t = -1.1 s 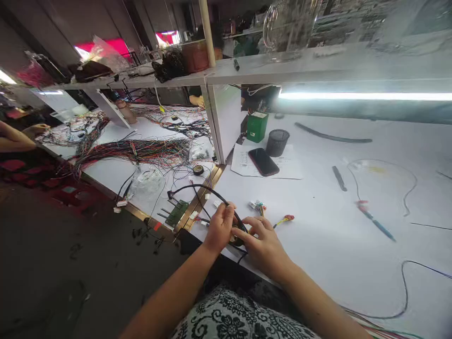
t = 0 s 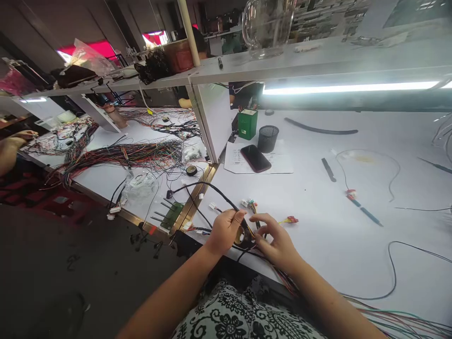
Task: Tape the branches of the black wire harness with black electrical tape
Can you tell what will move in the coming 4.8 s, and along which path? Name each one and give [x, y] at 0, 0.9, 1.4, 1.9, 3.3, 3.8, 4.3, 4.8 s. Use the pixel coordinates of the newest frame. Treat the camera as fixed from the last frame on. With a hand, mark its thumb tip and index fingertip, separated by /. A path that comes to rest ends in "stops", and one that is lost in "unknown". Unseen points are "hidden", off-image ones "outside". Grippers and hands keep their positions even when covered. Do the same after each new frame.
black wire harness with colored wires and connectors: [247, 234] [251, 234] [251, 234] [261, 238] [264, 250] [267, 243] [261, 247] [264, 249]
black electrical tape roll: [243, 236] [245, 235] [249, 238] hidden [261, 231] [257, 237] [253, 242] [276, 237]
left hand: [243, 213]/[248, 216] [242, 207]/[248, 213] [251, 221]/[254, 227] [258, 230]/[264, 234] [260, 246]/[264, 245] [269, 227]/[268, 233] [273, 224]/[265, 227] [256, 231]/[259, 228]
right hand: [257, 235]/[251, 218] [258, 240]/[252, 226] [268, 239]/[252, 233] [251, 223]/[245, 216] [263, 226]/[254, 216] [275, 238]/[272, 223] [264, 259]/[262, 251] [280, 239]/[277, 233]

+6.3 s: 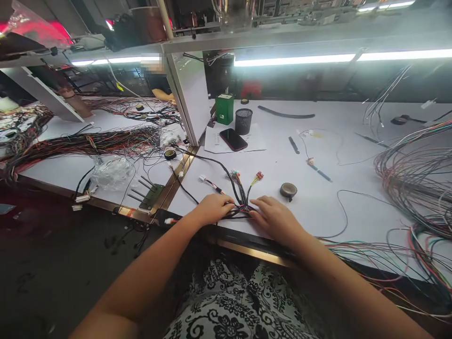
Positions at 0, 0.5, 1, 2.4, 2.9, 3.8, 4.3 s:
left hand: [235, 208]/[236, 210] [236, 201]/[236, 203] [237, 213]/[238, 193] [227, 165]/[244, 168] [219, 168]/[251, 176] [240, 170]/[245, 178] [237, 165]/[240, 180]
right hand: [254, 212]/[249, 203] [246, 208]/[240, 205] [244, 212]/[243, 201] [249, 208]/[248, 215] [248, 213]/[251, 225] [249, 207]/[240, 214] [252, 212]/[263, 233]

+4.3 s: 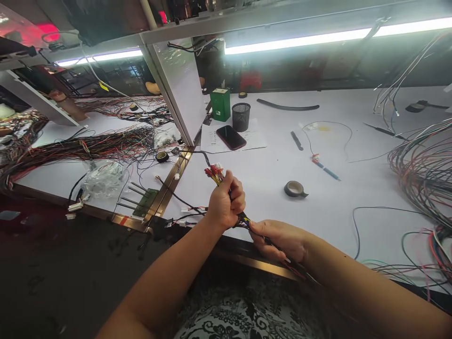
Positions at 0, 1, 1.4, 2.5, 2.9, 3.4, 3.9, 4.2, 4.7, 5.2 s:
black wire harness with colored wires and connectors: [242, 220] [256, 218] [251, 209] [260, 216] [250, 216] [249, 214] stops
left hand: [231, 170]/[235, 187] [264, 210]/[255, 217] [254, 201]/[246, 208] [266, 214]/[258, 219] [250, 221]/[248, 224] [243, 217]/[244, 220] [246, 218]/[240, 220] [217, 201]/[218, 203] [234, 222]/[229, 217] [240, 207]/[243, 210]
right hand: [250, 222]/[262, 246] [346, 269]/[348, 272] [406, 294]/[372, 277] [304, 221]/[299, 206] [253, 224]/[257, 225] [250, 220]/[255, 225] [254, 218]/[247, 215] [249, 217]/[243, 217] [248, 216]/[244, 214] [311, 187]/[297, 187]

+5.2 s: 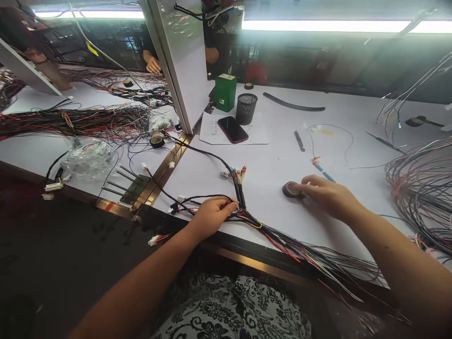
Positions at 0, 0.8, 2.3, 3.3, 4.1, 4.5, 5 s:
black electrical tape roll: [292, 190] [248, 207] [232, 206] [250, 202] [254, 206] [276, 191] [276, 190]
left hand: [238, 204]/[240, 207] [241, 218]/[242, 204] [245, 206]/[248, 212] [243, 208]/[241, 205] [242, 206]/[237, 202] [233, 207]/[227, 210] [234, 220]/[236, 209]
right hand: [309, 190]/[295, 188] [249, 221]/[247, 218] [262, 212]/[257, 211] [250, 209]/[241, 206] [252, 217]/[246, 217] [261, 210]/[256, 202] [244, 220]/[245, 206]

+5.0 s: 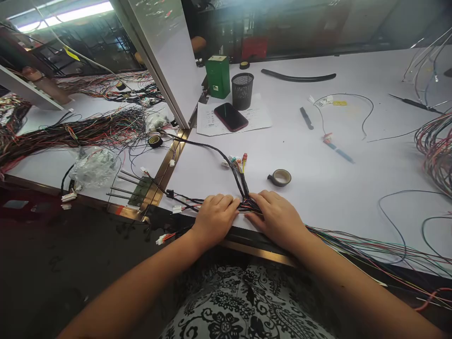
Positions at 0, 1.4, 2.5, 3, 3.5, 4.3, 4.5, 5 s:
black wire harness with colored wires and connectors: [246, 203] [249, 205] [273, 188] [262, 194] [261, 193] [263, 189] [265, 191] [259, 193]
left hand: [239, 213]/[240, 201] [243, 209]/[238, 197] [231, 207]/[226, 185] [261, 182]/[268, 174] [252, 147]/[264, 152] [272, 177]/[267, 185] [263, 199]/[263, 201] [259, 209]/[256, 207]
right hand: [249, 212]/[249, 197] [249, 214]/[252, 216] [264, 189]/[271, 200] [256, 195]/[262, 195] [256, 198]/[263, 203] [257, 193]/[258, 196] [258, 190]/[257, 199] [255, 192]/[249, 198]

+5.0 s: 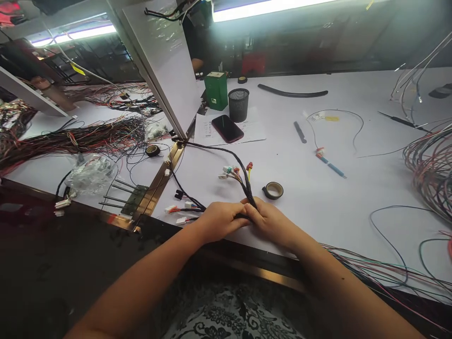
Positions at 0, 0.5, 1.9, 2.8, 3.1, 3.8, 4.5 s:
black wire harness with colored wires and connectors: [251, 206] [251, 219] [251, 217] [252, 217] [252, 216] [252, 214] [251, 221]
black electrical tape roll: [274, 190] [268, 191] hidden [250, 231] [250, 232] [243, 227] hidden
left hand: [249, 223]/[248, 221] [247, 227]/[241, 225] [239, 225]/[240, 226] [240, 222]/[251, 219] [239, 223]/[250, 221] [246, 224]/[250, 216] [250, 231]/[241, 228]
right hand: [246, 206]/[241, 211] [268, 200]/[264, 188] unknown

